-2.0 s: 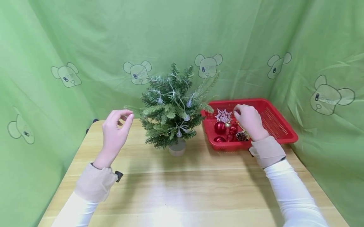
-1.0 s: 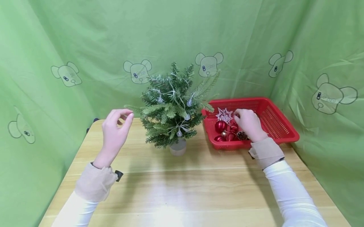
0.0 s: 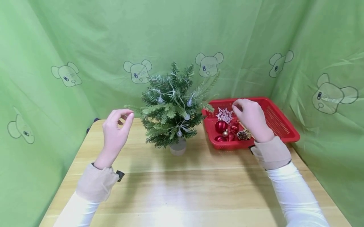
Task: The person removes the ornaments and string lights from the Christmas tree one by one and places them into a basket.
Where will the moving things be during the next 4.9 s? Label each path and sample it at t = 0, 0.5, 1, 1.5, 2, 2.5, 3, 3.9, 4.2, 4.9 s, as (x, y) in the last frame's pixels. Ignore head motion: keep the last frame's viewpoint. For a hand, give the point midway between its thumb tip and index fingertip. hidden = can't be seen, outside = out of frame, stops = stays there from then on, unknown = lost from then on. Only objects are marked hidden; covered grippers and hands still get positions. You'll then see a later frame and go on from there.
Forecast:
left hand: (142, 113) (143, 113) (143, 110) (143, 113) (151, 121) (160, 128) (155, 128) (141, 117) (139, 116) (136, 113)
right hand: (242, 106) (240, 97) (235, 92) (226, 103) (223, 102) (224, 97) (227, 99) (233, 109) (233, 110) (233, 113)

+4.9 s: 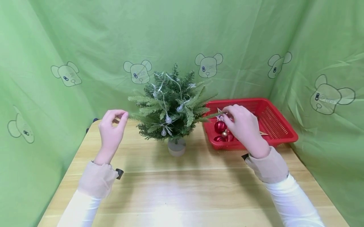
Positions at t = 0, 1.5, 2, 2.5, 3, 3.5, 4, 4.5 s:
left hand: (136, 113) (136, 120) (134, 118) (140, 118) (138, 117) (147, 123) (141, 118) (135, 106)
right hand: (232, 114) (232, 117) (231, 118) (230, 121) (232, 123) (232, 124) (233, 107) (222, 82)

